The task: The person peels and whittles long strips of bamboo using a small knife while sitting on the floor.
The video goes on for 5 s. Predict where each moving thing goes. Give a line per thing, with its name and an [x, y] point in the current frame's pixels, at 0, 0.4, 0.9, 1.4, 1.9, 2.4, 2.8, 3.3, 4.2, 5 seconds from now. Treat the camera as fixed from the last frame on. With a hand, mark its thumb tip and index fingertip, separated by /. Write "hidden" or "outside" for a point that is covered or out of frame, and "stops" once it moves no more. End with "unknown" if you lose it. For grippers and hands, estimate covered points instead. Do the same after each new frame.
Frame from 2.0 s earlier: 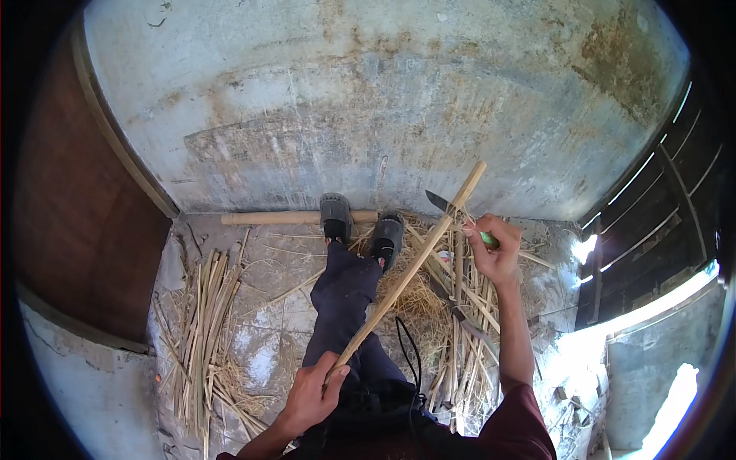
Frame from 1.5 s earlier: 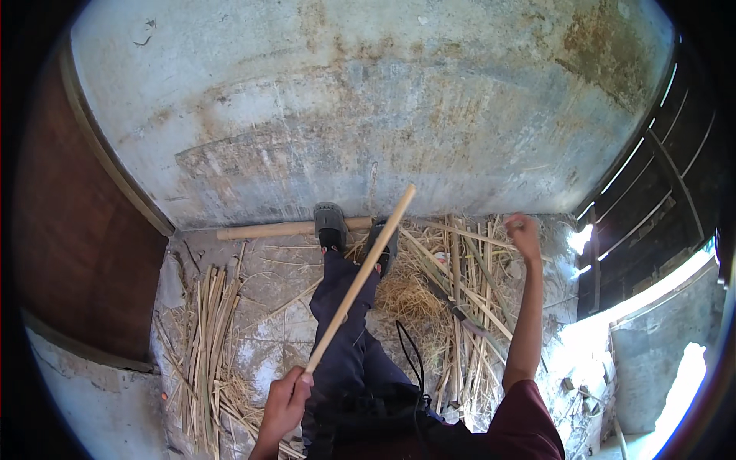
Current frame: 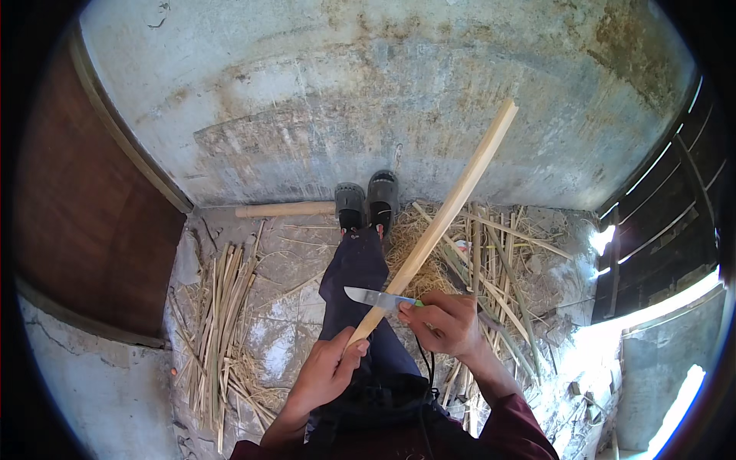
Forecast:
long pale bamboo strip: [431, 236] [435, 237] [452, 241] [441, 246] [432, 243] [414, 265] [410, 249] [426, 236] [434, 231] [429, 235]
small green-handled knife: [397, 302] [411, 295] [412, 297] [443, 272] [428, 266] [559, 202] [485, 253] [384, 315] [398, 308] [410, 284]
left hand: [364, 344]/[359, 349] [365, 348]/[357, 348] [372, 351]/[361, 351] [364, 354]/[355, 354] [361, 349]/[351, 351] [351, 367]/[340, 367] [340, 347]/[342, 363] [366, 343]/[364, 344] [372, 345]/[360, 347] [366, 348]/[353, 350]
right hand: [401, 315]/[408, 312] [414, 305]/[424, 307] [416, 307]/[424, 306] [445, 283]/[453, 281] [434, 280]/[440, 275] [550, 219]/[548, 225] [486, 260]/[488, 264] [390, 326]/[397, 324] [402, 317]/[407, 313] [414, 294]/[424, 295]

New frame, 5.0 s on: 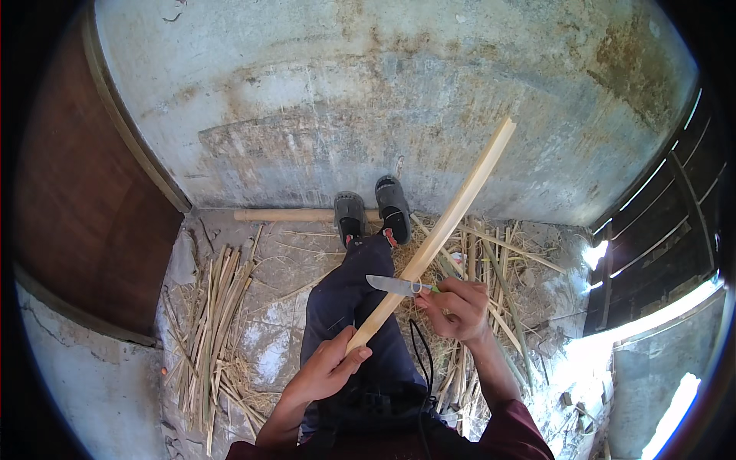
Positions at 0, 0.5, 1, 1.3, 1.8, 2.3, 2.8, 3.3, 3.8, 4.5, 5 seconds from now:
long pale bamboo strip: [434, 244] [416, 252] [416, 246] [419, 255] [406, 268] [347, 277] [352, 254] [360, 237] [368, 230] [398, 230] [403, 229]
small green-handled knife: [415, 289] [440, 262] [439, 261] [430, 258] [469, 221] hidden hidden hidden [443, 295] [378, 315] [370, 317]
left hand: [370, 350]/[356, 353] [360, 353]/[351, 355] [358, 351]/[351, 354] [362, 356]/[353, 358] [354, 358]/[344, 362] [314, 366]/[309, 372] [319, 336]/[315, 340] [325, 321]/[329, 326] [338, 319]/[339, 318] [360, 320]/[360, 336] [367, 326]/[381, 327]
right hand: [419, 298]/[428, 299] [446, 273]/[452, 274] [439, 272]/[446, 269] [437, 269]/[440, 264] [468, 228]/[472, 229] [538, 223]/[534, 224] [443, 339]/[448, 335] [438, 330]/[443, 325] [445, 304]/[448, 297] [381, 325]/[387, 308] [379, 329]/[376, 322]

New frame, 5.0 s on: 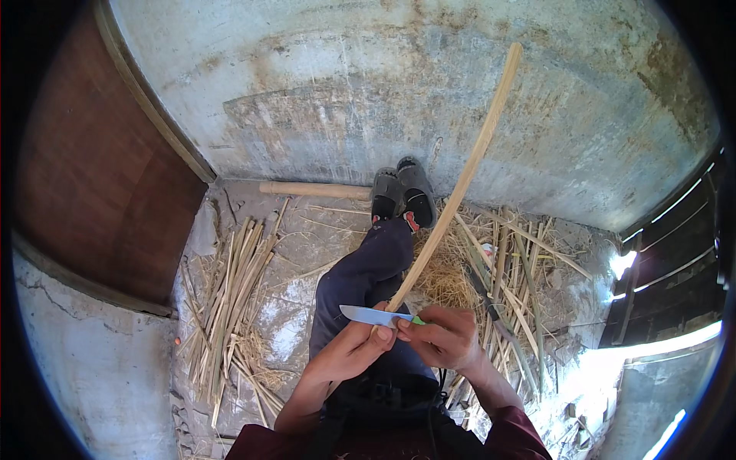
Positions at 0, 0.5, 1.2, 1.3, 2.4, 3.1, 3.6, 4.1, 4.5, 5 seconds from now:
long pale bamboo strip: [442, 225] [449, 222] [457, 223] [458, 222] [472, 220] [467, 215] [461, 215] [467, 217] [478, 222] [469, 216]
left hand: [391, 330]/[406, 331] [396, 329]/[400, 332] [394, 329]/[394, 324] [397, 329]/[395, 325] [394, 328]/[392, 330] stops
right hand: [404, 333]/[402, 326] [404, 339]/[405, 336] [400, 344]/[409, 343] [401, 342]/[409, 341] [403, 344]/[408, 337] [411, 332]/[406, 329] [404, 339]/[409, 337] [405, 340]/[406, 337] [406, 343]/[405, 338] [409, 337]/[413, 336]

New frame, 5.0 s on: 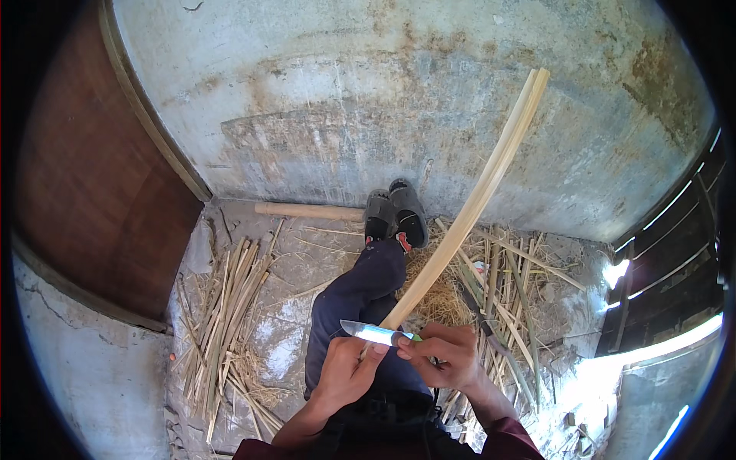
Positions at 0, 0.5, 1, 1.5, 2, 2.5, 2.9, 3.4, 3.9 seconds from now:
long pale bamboo strip: [457, 235] [469, 241] [468, 243] [464, 248] [464, 250] [450, 247] [453, 251] [440, 278] [431, 286]
small green-handled knife: [394, 338] [394, 341] [394, 341] [395, 338] [403, 336] [421, 312] [430, 310] [501, 249] [510, 225]
left hand: [385, 340]/[382, 347] [384, 344]/[385, 344] [383, 345]/[383, 347] [383, 342]/[377, 354] [389, 346]/[383, 345] [388, 347]/[370, 346] [388, 344]/[368, 349] [378, 356]/[360, 360] [369, 357]/[354, 362]
right hand: [402, 351]/[405, 349] [402, 355]/[401, 351] [403, 353]/[399, 353] [404, 349]/[400, 350] [409, 345]/[409, 344] [425, 327]/[432, 325] [435, 318]/[440, 322] [503, 260]/[506, 259] [511, 236]/[514, 237]

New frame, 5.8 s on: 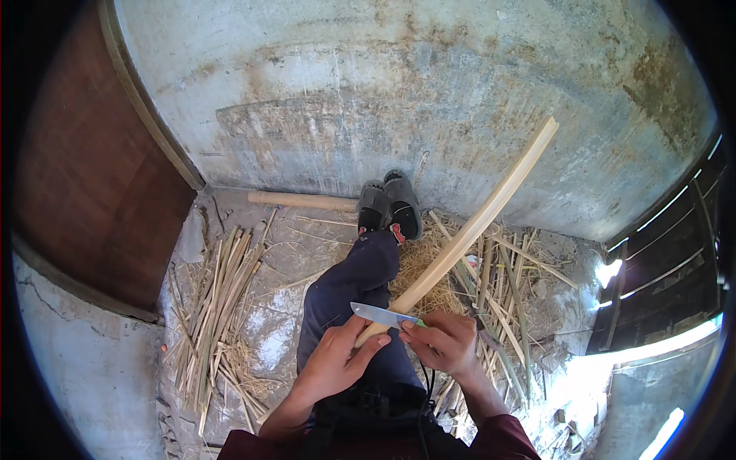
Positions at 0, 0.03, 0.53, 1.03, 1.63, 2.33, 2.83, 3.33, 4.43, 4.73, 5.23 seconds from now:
long pale bamboo strip: [457, 247] [456, 247] [460, 245] [466, 244] [460, 242] [466, 241] [473, 243] [473, 247] [476, 247] [461, 249] [430, 253]
small green-handled knife: [403, 321] [402, 321] [402, 321] [405, 321] [403, 319] [398, 324] [399, 322] [400, 326] [401, 323] [408, 318] [550, 233]
left hand: [386, 337]/[377, 325] [385, 337]/[377, 324] [386, 336]/[383, 325] [390, 338]/[387, 327] [387, 333]/[385, 321] [385, 331]/[384, 340] [387, 325]/[385, 325] [386, 332]/[386, 327] [388, 333]/[382, 331] [384, 334]/[380, 326] [359, 336]/[354, 338]
right hand: [401, 334]/[406, 325] [400, 335]/[406, 326] [400, 335]/[407, 330] [408, 329]/[418, 331] [402, 331]/[409, 327] [399, 339]/[405, 335] [400, 336]/[404, 333] [404, 339]/[409, 336] [410, 335]/[408, 332] [417, 331]/[412, 329] [538, 248]/[534, 255]

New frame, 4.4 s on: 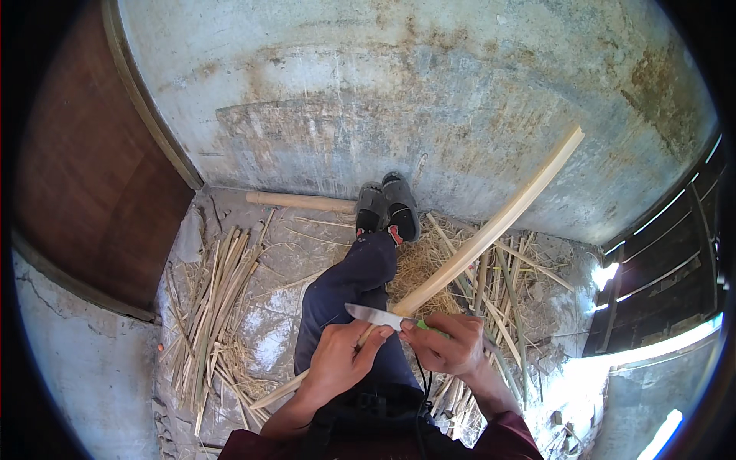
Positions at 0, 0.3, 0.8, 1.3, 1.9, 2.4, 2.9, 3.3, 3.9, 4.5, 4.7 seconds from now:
long pale bamboo strip: [474, 248] [459, 250] [428, 254] [452, 243] [471, 247] [453, 255] [446, 241] [450, 253] [433, 261] [440, 246] [444, 247]
small green-handled knife: [400, 323] [406, 318] [546, 235] [391, 314] [413, 314] [413, 311] [413, 307] [400, 323] [506, 268] [391, 330] [394, 331]
left hand: [387, 333]/[380, 331] [383, 333]/[378, 326] [358, 336]/[352, 338] [379, 330]/[379, 321] [391, 334]/[388, 329] [374, 343]/[371, 341] [368, 328]/[368, 344] [389, 338]/[378, 334] [377, 342]/[366, 342] [394, 348]/[394, 338] [395, 347]/[394, 339]
right hand: [408, 335]/[406, 332] [415, 331]/[411, 328] [535, 249]/[531, 256] [395, 326]/[400, 325] [414, 324]/[417, 321] [515, 268]/[513, 277] [421, 319]/[425, 318] [406, 334]/[409, 331] [510, 276]/[508, 280] [401, 341]/[395, 336] [401, 340]/[401, 339]

